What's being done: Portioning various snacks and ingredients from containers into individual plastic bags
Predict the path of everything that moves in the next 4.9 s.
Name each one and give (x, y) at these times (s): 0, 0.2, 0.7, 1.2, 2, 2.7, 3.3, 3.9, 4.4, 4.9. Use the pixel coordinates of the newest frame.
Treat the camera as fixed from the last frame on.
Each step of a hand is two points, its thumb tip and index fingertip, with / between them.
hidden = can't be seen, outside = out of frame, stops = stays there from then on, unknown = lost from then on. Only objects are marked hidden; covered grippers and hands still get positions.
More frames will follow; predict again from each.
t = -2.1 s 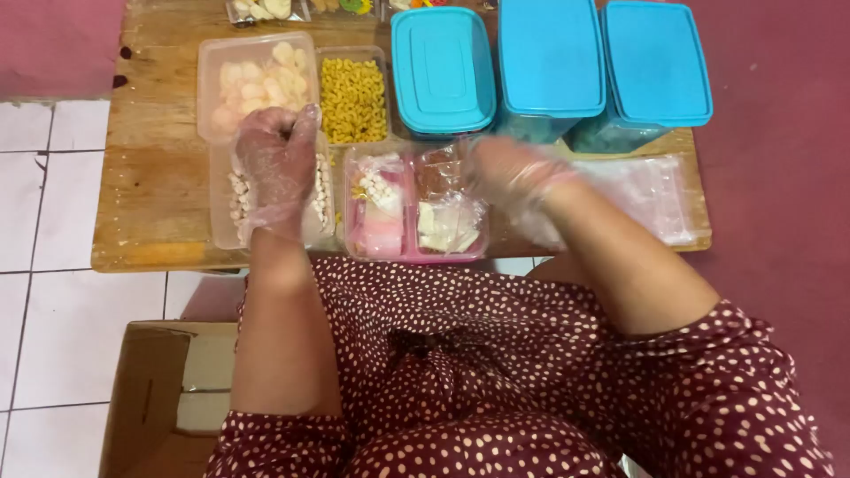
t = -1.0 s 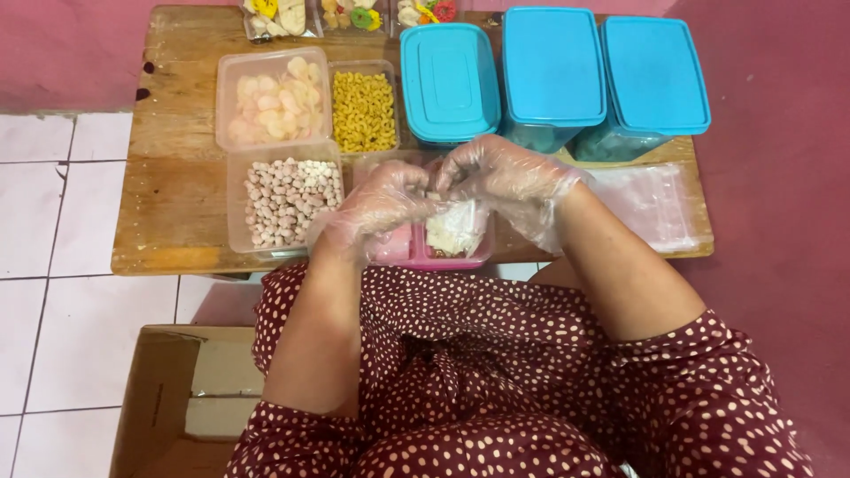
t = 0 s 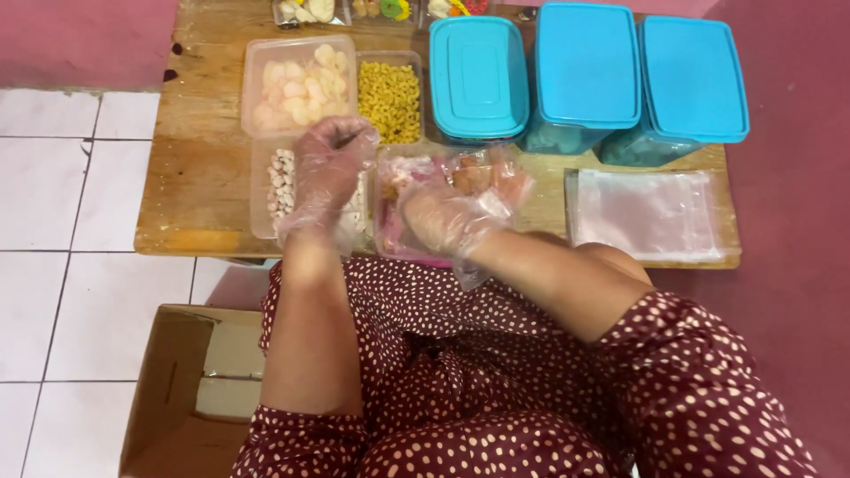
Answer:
small clear plastic bag for macaroni: hidden hidden (407, 186) (398, 150) (415, 110) (393, 105) (394, 119) (399, 124) (392, 131) (381, 112)
left hand: (378, 135)/(369, 127) (372, 139)/(360, 131) (391, 165)/(384, 151) (398, 146)/(390, 147) (410, 109)/(405, 94) (394, 95)/(396, 90) (389, 97)/(389, 105) (387, 119)/(395, 131) (372, 118)/(381, 132) (408, 142)/(367, 70)
right hand: (395, 248)/(405, 227) (376, 252)/(381, 234) (399, 182)/(385, 177) (398, 174)/(407, 153) (420, 98)/(418, 102) (383, 113)/(384, 96) (397, 112)/(388, 105) (387, 125)/(380, 116) (391, 138)/(381, 137) (393, 118)/(386, 116)

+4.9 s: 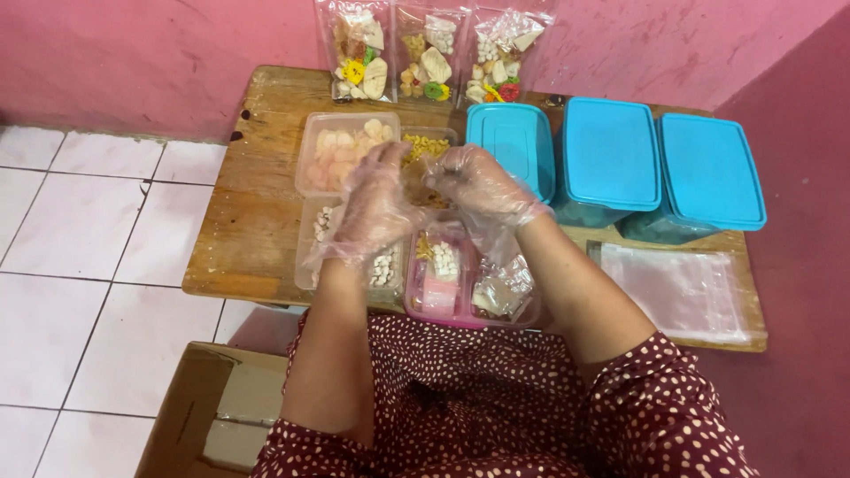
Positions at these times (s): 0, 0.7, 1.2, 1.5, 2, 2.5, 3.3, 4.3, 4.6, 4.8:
small clear plastic bag for macaroni: (422, 181) (407, 175) (411, 176) (412, 178) (397, 179) (405, 178) (416, 180) (406, 180) (409, 176) (415, 178)
left hand: (446, 209)/(414, 146) (417, 190)/(405, 168) (412, 194)/(405, 174) (420, 192)/(412, 184) (404, 184)/(395, 188) (414, 178)/(404, 179) (412, 195)/(410, 190) (416, 177)/(408, 179) (411, 175)/(401, 183) (418, 186)/(409, 185)
right hand: (432, 187)/(426, 184) (409, 174)/(407, 177) (408, 171)/(409, 178) (415, 170)/(418, 177) (419, 192)/(419, 193) (409, 185)/(406, 196) (422, 176)/(420, 169) (416, 190)/(419, 187) (432, 157)/(423, 152) (426, 170)/(422, 164)

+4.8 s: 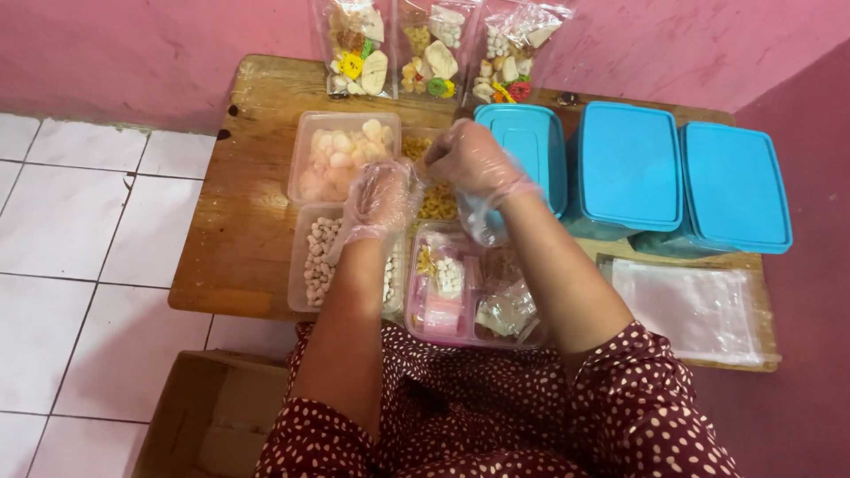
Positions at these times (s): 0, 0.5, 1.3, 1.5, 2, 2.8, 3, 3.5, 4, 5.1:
small clear plastic bag for macaroni: (416, 183) (420, 180) (417, 178) (416, 172) (418, 168) (423, 166) (414, 173) (385, 174) (398, 176) (416, 181)
left hand: (418, 191)/(409, 190) (418, 193)/(411, 190) (434, 191)/(428, 176) (442, 193)/(435, 174) (419, 156)/(412, 149) (445, 196)/(415, 143) (434, 187)/(426, 167) (409, 172)/(388, 163) (409, 177)/(402, 174) (420, 199)/(412, 184)
right hand: (427, 176)/(423, 169) (432, 170)/(422, 158) (417, 184)/(413, 176) (411, 171)/(414, 172) (436, 149)/(438, 150) (425, 169)/(428, 167) (405, 176)/(410, 178) (420, 203)/(420, 206) (419, 190)/(415, 188) (417, 174)/(409, 166)

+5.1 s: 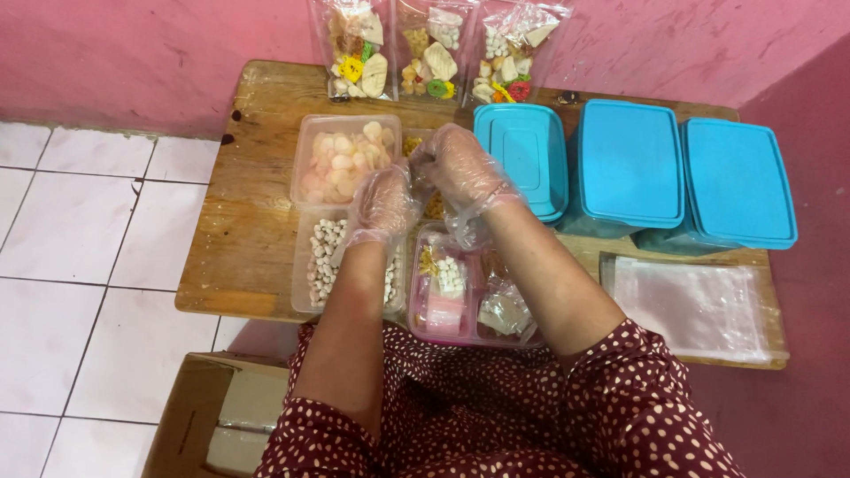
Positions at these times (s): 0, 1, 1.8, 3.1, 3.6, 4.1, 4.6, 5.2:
small clear plastic bag for macaroni: (416, 182) (416, 186) (416, 181) (415, 205) (424, 211) (429, 224) (429, 270) (426, 283)
left hand: (420, 199)/(412, 184) (428, 197)/(415, 171) (422, 169)/(412, 154) (415, 169)/(406, 176) (437, 195)/(431, 188) (443, 211)/(441, 197) (423, 190)/(410, 177) (424, 186)/(414, 176)
right hand: (417, 174)/(408, 167) (417, 164)/(419, 169) (423, 169)/(422, 166) (427, 180)/(431, 180) (434, 191)/(433, 176) (440, 211)/(440, 205) (412, 263)/(427, 267) (423, 312)/(433, 294)

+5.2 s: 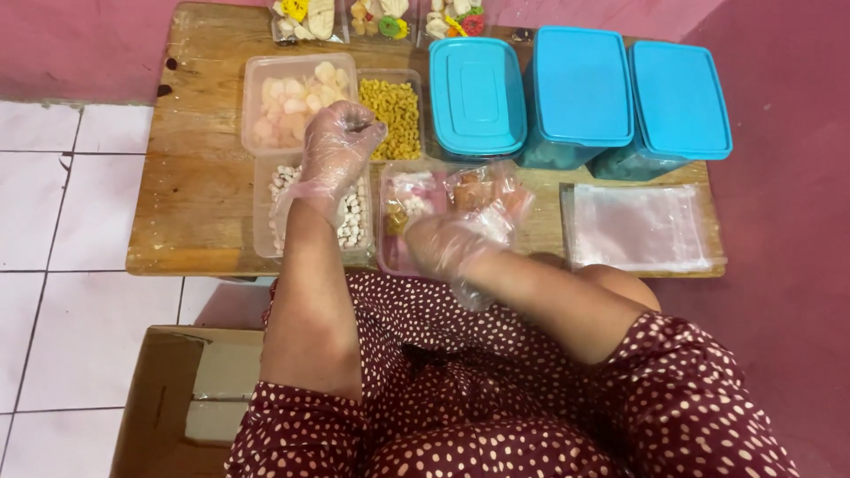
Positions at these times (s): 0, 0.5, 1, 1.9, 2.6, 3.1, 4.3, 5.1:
small clear plastic bag for white snack pieces: hidden hidden hidden (405, 214) (419, 188) (423, 145) (390, 165) (346, 146)
left hand: (384, 127)/(373, 117) (366, 137)/(354, 126) (386, 149)/(378, 142) (401, 221)/(395, 231) (413, 166)/(409, 164) (385, 143)/(384, 144) (378, 143)/(374, 141) (348, 133)/(340, 136)
right hand: (394, 256)/(403, 240) (405, 260)/(412, 245) (415, 247)/(413, 240) (416, 238)/(408, 226) (425, 172)/(427, 165) (439, 132)/(438, 130) (391, 159)/(382, 155) (338, 156)/(342, 141)

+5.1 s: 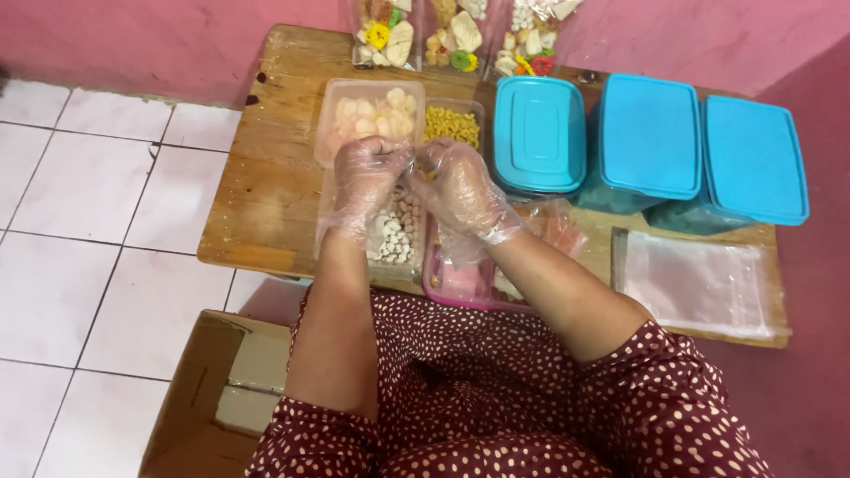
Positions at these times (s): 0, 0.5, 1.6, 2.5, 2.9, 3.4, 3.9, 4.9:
small clear plastic bag for white snack pieces: (410, 167) (403, 162) (407, 173) (350, 187) (361, 187) stops
left hand: (413, 155)/(405, 156) (408, 154)/(411, 161) (417, 192)/(413, 175) (352, 178)/(351, 181) (365, 195)/(369, 201) (379, 205)/(375, 201) (374, 201)/(377, 197) (369, 196)/(371, 198)
right hand: (403, 176)/(408, 162) (412, 151)/(407, 160) (399, 177)/(398, 165) (379, 165)/(382, 169) (370, 199)/(374, 190) (365, 191)/(363, 184) (362, 193)/(356, 187) (369, 182)/(370, 161)

